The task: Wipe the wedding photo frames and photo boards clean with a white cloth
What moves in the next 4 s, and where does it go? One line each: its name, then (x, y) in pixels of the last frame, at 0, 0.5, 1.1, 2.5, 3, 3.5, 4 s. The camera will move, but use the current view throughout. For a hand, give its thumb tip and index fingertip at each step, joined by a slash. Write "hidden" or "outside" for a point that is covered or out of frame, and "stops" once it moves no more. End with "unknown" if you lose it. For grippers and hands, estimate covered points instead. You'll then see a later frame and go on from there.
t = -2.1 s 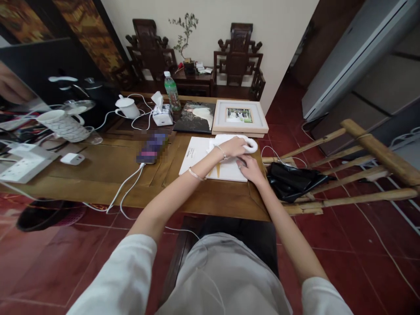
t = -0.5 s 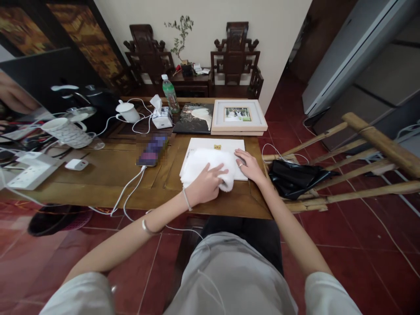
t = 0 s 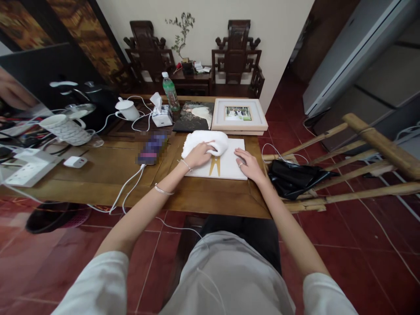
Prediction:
folded white cloth: (205, 144) (187, 171) (191, 146) (184, 169) (189, 155) (188, 159) (191, 156)
left hand: (208, 154)/(217, 154) (190, 185)/(201, 186) (197, 160)/(205, 158) (186, 186)/(195, 189) (193, 171)/(202, 170) (188, 173)/(199, 175) (191, 174)/(202, 175)

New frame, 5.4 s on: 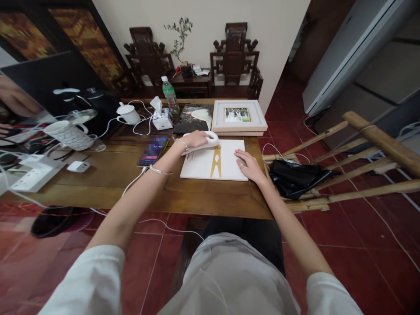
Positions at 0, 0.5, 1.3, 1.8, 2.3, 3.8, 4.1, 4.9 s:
folded white cloth: hidden (229, 141) (213, 170) (211, 149) (210, 157) (230, 143) (212, 149) (210, 148)

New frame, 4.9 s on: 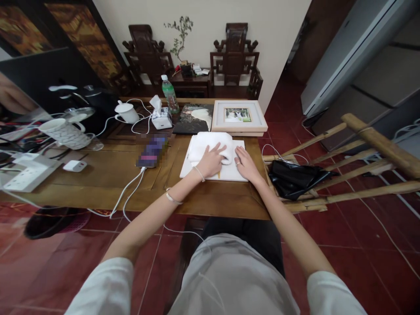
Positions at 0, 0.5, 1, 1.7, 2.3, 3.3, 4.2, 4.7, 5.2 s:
folded white cloth: (210, 149) (207, 159) (194, 161) (188, 167) (192, 147) (192, 146) (194, 143) (188, 162) (195, 140)
left hand: (218, 162)/(225, 161) (212, 172)/(221, 171) (189, 173)/(200, 172) (193, 186)/(197, 189) (199, 162)/(205, 163) (196, 160)/(203, 161) (196, 156)/(204, 154) (187, 176)/(196, 179) (197, 148)/(205, 148)

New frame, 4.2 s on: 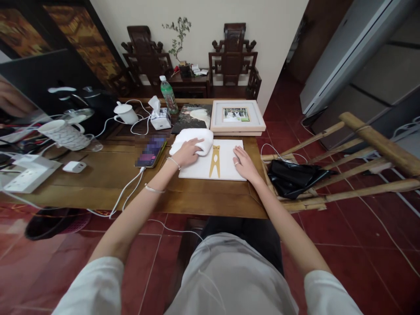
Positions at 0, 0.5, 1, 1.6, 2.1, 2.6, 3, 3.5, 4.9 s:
folded white cloth: (192, 143) (187, 162) (193, 140) (190, 158) (211, 143) (209, 140) (229, 140) (210, 163) (214, 155)
left hand: (194, 156)/(203, 154) (185, 176)/(195, 179) (196, 148)/(204, 148) (191, 172)/(199, 171) (214, 150)/(223, 151) (213, 141)/(219, 142) (233, 140)/(235, 142) (210, 178)/(219, 177) (222, 168)/(230, 166)

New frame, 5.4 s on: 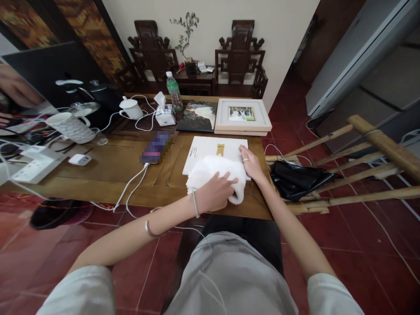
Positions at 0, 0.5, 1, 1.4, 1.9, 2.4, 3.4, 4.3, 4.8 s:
folded white cloth: (217, 178) (215, 147) (212, 160) (214, 158) (208, 149) (202, 171) (188, 168) (187, 172) (204, 139)
left hand: (227, 192)/(230, 193) (221, 159)/(228, 158) (217, 174)/(227, 173) (216, 174)/(226, 173) (209, 163)/(220, 162) (198, 189)/(214, 189) (183, 185)/(196, 188) (181, 192)/(194, 196) (206, 142)/(212, 143)

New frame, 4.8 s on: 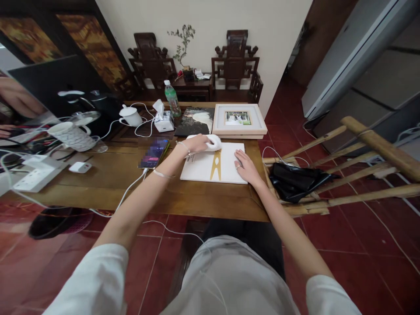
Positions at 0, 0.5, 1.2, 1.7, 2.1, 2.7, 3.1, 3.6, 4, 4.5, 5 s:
folded white cloth: (201, 144) (216, 144) (204, 173) (210, 151) (209, 176) (216, 183) (223, 147) (211, 143) (211, 175) (212, 147) (210, 171)
left hand: (203, 147)/(210, 147) (223, 145)/(228, 146) (203, 189)/(216, 191) (217, 163)/(226, 162) (215, 191)/(224, 190) (232, 198)/(234, 198) (233, 149)/(235, 151) (220, 145)/(224, 147) (217, 193)/(223, 195) (218, 156)/(226, 155) (215, 187)/(223, 187)

